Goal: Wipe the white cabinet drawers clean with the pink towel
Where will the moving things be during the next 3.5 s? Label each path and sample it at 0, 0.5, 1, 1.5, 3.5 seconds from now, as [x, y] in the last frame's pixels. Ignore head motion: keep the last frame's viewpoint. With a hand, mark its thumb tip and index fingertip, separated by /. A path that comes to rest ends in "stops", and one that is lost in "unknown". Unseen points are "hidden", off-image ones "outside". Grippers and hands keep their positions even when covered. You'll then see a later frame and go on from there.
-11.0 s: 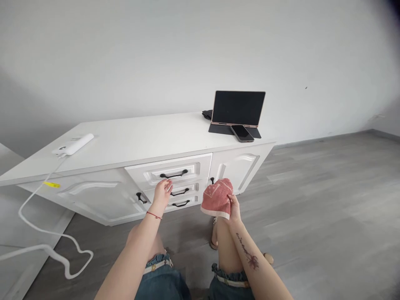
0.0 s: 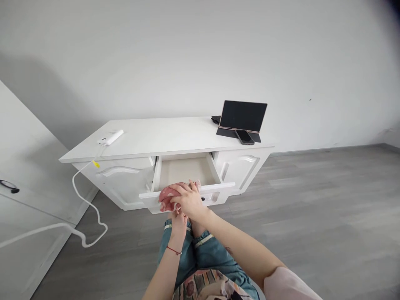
pink towel: [171, 196] [220, 189] [216, 197] [183, 201] [152, 208]
right hand: [174, 203]/[170, 203] [225, 197]/[217, 196] [218, 206]/[213, 199] [175, 211]/[171, 203] [150, 207]/[155, 204]

